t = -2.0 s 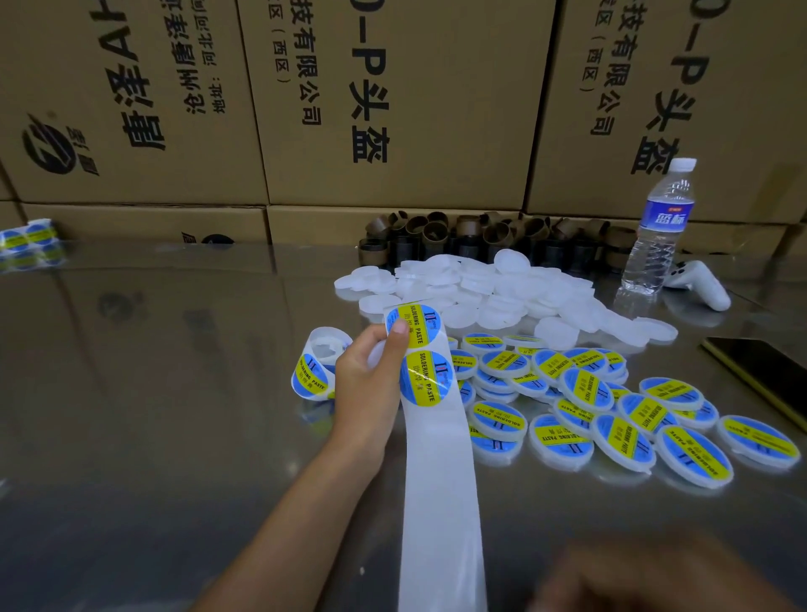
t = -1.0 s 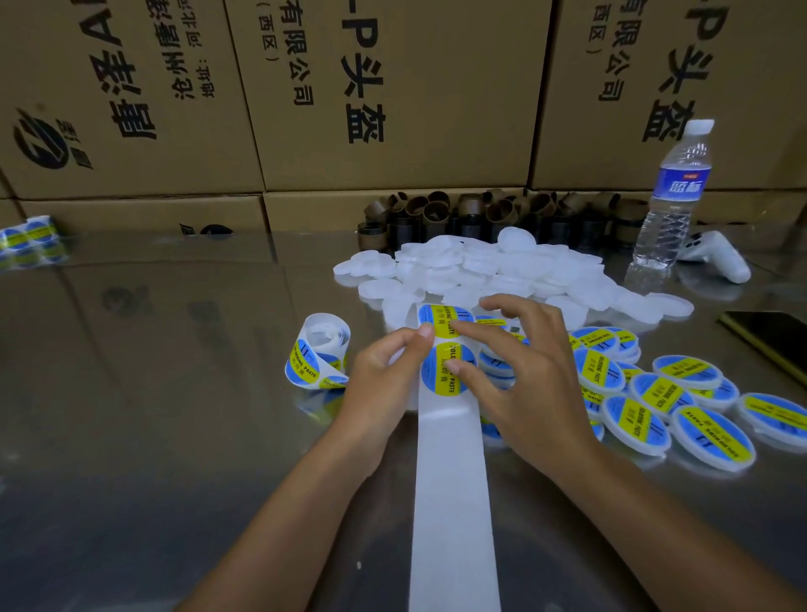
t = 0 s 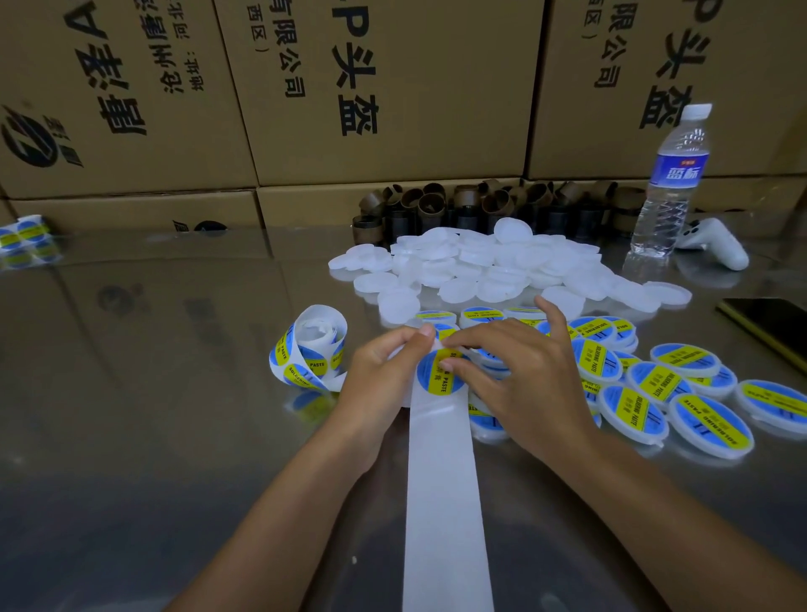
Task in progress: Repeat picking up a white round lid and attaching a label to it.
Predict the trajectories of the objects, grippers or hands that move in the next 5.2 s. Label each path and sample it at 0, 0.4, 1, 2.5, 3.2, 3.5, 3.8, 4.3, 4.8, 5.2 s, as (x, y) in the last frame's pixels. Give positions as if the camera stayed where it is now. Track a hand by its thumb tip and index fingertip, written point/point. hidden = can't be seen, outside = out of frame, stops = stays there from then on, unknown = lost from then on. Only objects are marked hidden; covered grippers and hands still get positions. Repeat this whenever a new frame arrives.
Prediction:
white round lid: (398, 362) (397, 361) (393, 359) (425, 357) (432, 360) (433, 360) (435, 361) (441, 361) (439, 356) (443, 363)
round blue and yellow label: (443, 372) (439, 373) (439, 262) (427, 355) (434, 359) (435, 359) (435, 359) (441, 359) (439, 354) (443, 363)
left hand: (429, 326)/(447, 345) (424, 327)/(440, 343) (421, 333)/(420, 333) (389, 302)/(445, 321) (441, 336)/(457, 325) (436, 359)/(460, 328) (437, 363)/(461, 327) (448, 357)/(466, 327) (446, 350)/(464, 322) (441, 334)/(470, 327)
right hand: (444, 355)/(448, 344) (445, 352)/(447, 353) (451, 330)/(434, 286) (429, 348)/(438, 341) (437, 349)/(448, 347) (440, 349)/(449, 348) (440, 352)/(450, 350) (450, 347)/(456, 348) (460, 337)/(462, 341) (454, 331)/(483, 338)

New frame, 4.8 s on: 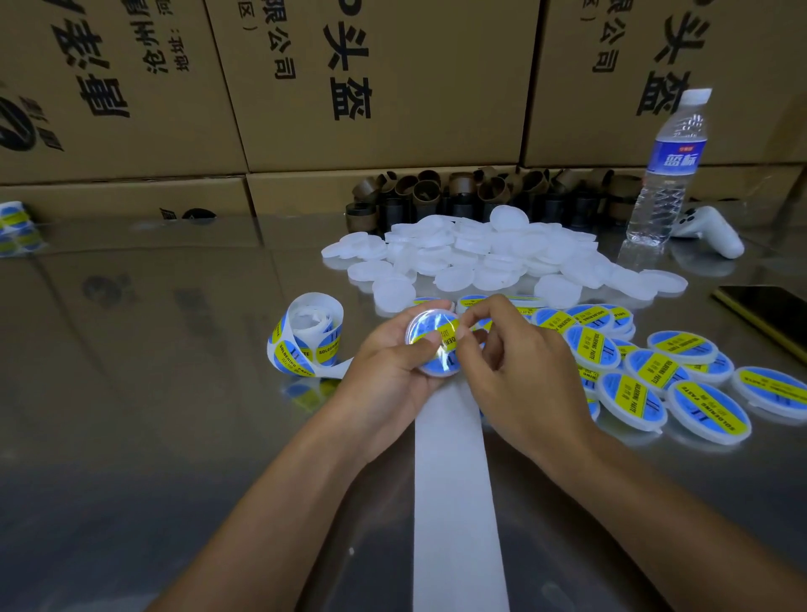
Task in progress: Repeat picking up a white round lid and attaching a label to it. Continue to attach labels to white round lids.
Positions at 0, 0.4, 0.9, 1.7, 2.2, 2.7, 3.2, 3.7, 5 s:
label roll with long white backing strip: (449, 423) (446, 421) (443, 425) (431, 430) (433, 429) (428, 431) (433, 430) (431, 422) (444, 427)
white round lid: (436, 343) (441, 351) (435, 339) (447, 321) (444, 316) (489, 298) (523, 326) hidden hidden
round blue and yellow label: (436, 342) (441, 351) (435, 339) (447, 319) (444, 314) (489, 297) (523, 323) hidden hidden
left hand: (444, 337)/(462, 309) (439, 320)/(468, 313) (436, 312)/(460, 301) (451, 332)/(450, 327) (443, 323)/(451, 310) (423, 316)/(443, 311) (395, 312)/(411, 327) (389, 316)/(404, 326) (365, 287)/(416, 296)
right hand: (458, 324)/(460, 328) (452, 317)/(481, 325) (441, 324)/(451, 317) (465, 304)/(464, 318) (463, 309)/(467, 304) (504, 293)/(505, 275) (543, 304)/(547, 286) (394, 271)/(399, 266) (414, 318)/(419, 318)

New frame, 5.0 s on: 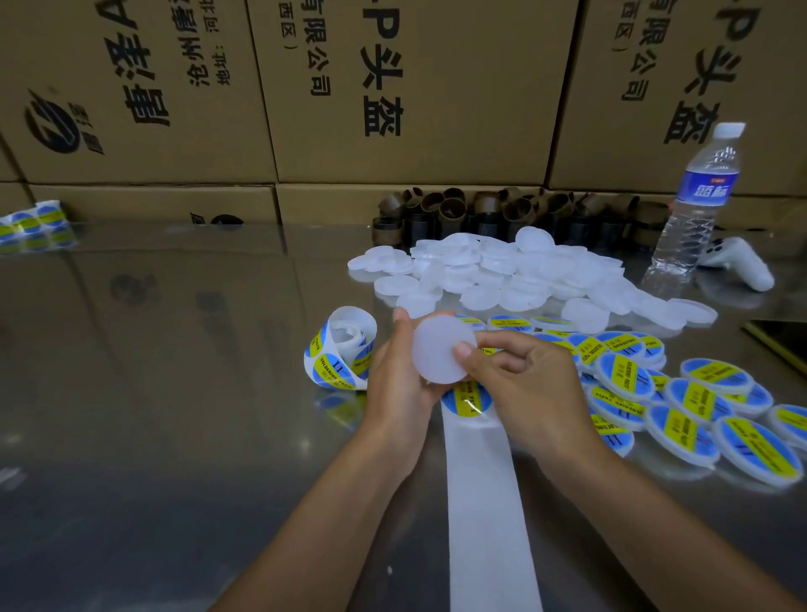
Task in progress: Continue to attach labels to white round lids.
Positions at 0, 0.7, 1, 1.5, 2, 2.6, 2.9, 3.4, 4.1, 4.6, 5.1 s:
label roll with long white backing strip: (477, 449) (473, 450) (493, 426) (490, 410) (478, 416) (450, 426) (466, 422) (480, 414) (480, 440) (486, 434) (486, 436)
white round lid: (444, 348) (433, 358) (431, 361) (438, 368) (437, 370) (437, 379) (437, 384) (432, 368) (436, 357) (445, 364) (447, 360)
round blue and yellow label: (468, 397) (463, 397) (484, 367) (482, 349) (482, 355) (465, 370) (475, 367) (487, 322) (505, 256) (462, 330) (453, 359)
left hand: (404, 306)/(452, 317) (432, 323)/(449, 319) (433, 326)/(448, 319) (462, 326)/(475, 330) (475, 330)/(484, 333) (455, 338)/(470, 336) (458, 339)/(477, 340) (453, 333)/(461, 338) (420, 304)/(447, 321) (408, 308)/(478, 315) (414, 306)/(466, 322)
right hand: (452, 339)/(459, 340) (465, 361)/(474, 334) (492, 343)/(499, 325) (498, 322)/(501, 309) (484, 334)/(481, 321) (485, 343)/(480, 343) (492, 337)/(485, 337) (532, 308)/(537, 289) (468, 365)/(495, 282) (480, 331)/(484, 333) (456, 350)/(479, 350)

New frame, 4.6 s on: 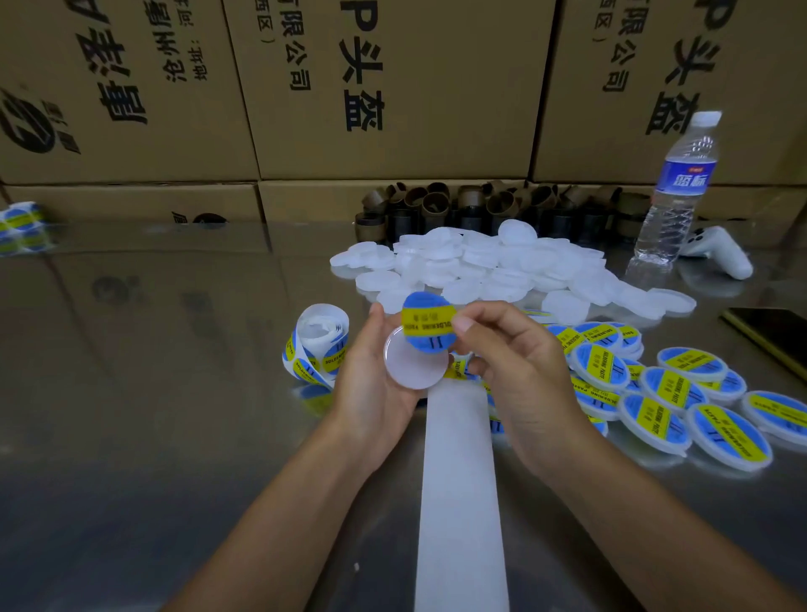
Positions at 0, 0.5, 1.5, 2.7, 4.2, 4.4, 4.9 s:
label roll with long white backing strip: (458, 427) (458, 429) (459, 432) (475, 437) (466, 438) (463, 437) (461, 457)
white round lid: (416, 357) (419, 354) (424, 357) (434, 348) (444, 324) (446, 324) (436, 319)
round blue and yellow label: (430, 322) (421, 352) (424, 356) (434, 347) (444, 323) (446, 322) (436, 318)
round blue and yellow label: hidden hidden hidden hidden (458, 386) (454, 391) (451, 412)
left hand: (380, 302)/(447, 307) (386, 300)/(437, 315) (425, 354)/(449, 315) (448, 338)/(455, 288) (445, 329)/(449, 290) (444, 335)/(448, 298) (419, 316)/(441, 296)
right hand: (448, 323)/(451, 325) (425, 343)/(447, 342) (432, 341)/(450, 347) (446, 325)/(463, 338) (447, 329)/(463, 314) (468, 314)/(469, 318) (436, 338)/(452, 305)

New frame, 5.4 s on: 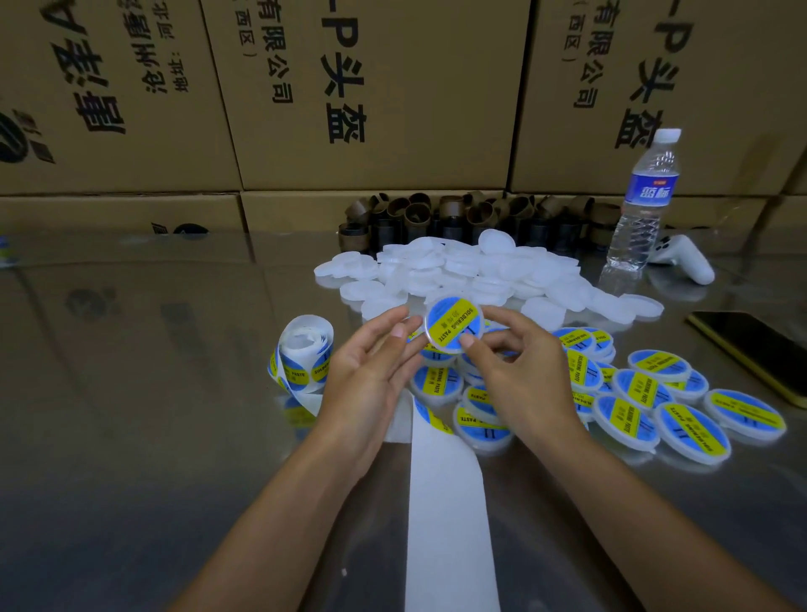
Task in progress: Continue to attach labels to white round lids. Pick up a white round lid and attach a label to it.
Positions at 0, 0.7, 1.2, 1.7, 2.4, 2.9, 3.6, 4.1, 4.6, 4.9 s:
label roll with long white backing strip: (443, 464) (443, 464) (443, 464) (443, 464) (443, 464) (438, 485) (472, 434) (476, 433) (463, 432) (447, 436)
white round lid: (453, 324) (452, 368) (449, 366) (449, 366) (449, 366) (449, 366) hidden hidden hidden hidden
white round lid: (543, 313) (543, 313) (543, 313) (536, 304) (426, 361) (398, 353) (407, 357) (412, 374) (410, 374) (404, 376)
round blue and yellow label: (453, 323) (452, 366) (449, 364) (449, 364) (449, 364) (449, 364) hidden hidden hidden hidden
round blue and yellow label: (434, 418) (434, 418) (434, 418) (434, 418) (434, 418) (422, 426) (470, 372) (463, 368) (456, 378) (452, 381)
left hand: (403, 325)/(412, 304) (397, 333)/(408, 318) (401, 339)/(413, 320) (400, 337)/(410, 318) (417, 320)/(436, 319) (398, 321)/(408, 314) (409, 325)/(421, 318) (448, 342)/(443, 338) (450, 351)/(438, 334) (432, 345)/(427, 336)
right hand: (462, 331)/(470, 309) (481, 333)/(482, 323) (557, 294)/(560, 311) (531, 295)/(546, 292) (433, 362)/(442, 355) (397, 431)/(409, 385) (431, 378)/(458, 338) (427, 378)/(445, 343) (446, 352)/(444, 350) (442, 360)/(445, 351)

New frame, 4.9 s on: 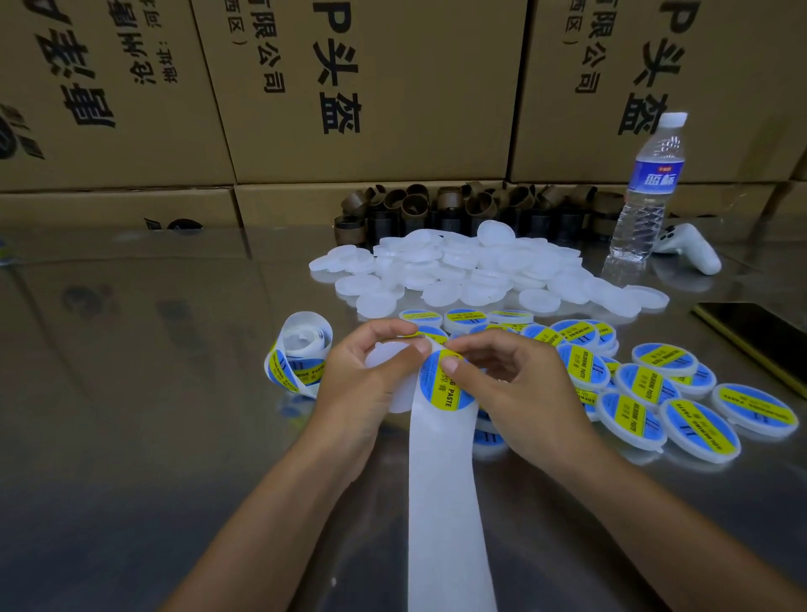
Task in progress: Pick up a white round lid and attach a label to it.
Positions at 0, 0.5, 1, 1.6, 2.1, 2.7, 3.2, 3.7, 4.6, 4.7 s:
label roll with long white backing strip: (441, 438) (436, 437) (451, 418) (463, 457) (442, 496) stops
white round lid: (393, 376) (385, 376) (386, 374) (408, 368) (412, 367) (422, 372) (424, 374) (428, 375) (438, 373) (430, 374)
round blue and yellow label: (446, 380) (442, 383) (450, 309) (480, 289) (424, 372) (426, 373) (426, 375) (430, 375) (438, 373) (431, 374)
left hand: (427, 342)/(421, 332) (423, 339)/(410, 341) (426, 338)/(408, 338) (385, 306)/(421, 319) (380, 305)/(431, 319) (400, 310)/(445, 324) (402, 313)/(450, 331) (414, 319)/(454, 331) (440, 344)/(457, 320) (429, 340)/(456, 322)
right hand: (437, 357)/(440, 348) (446, 358)/(443, 362) (447, 355)/(450, 303) (459, 343)/(474, 283) (421, 366)/(431, 362) (428, 362)/(436, 356) (430, 361)/(441, 361) (435, 361)/(446, 363) (445, 356)/(456, 355) (439, 358)/(471, 351)

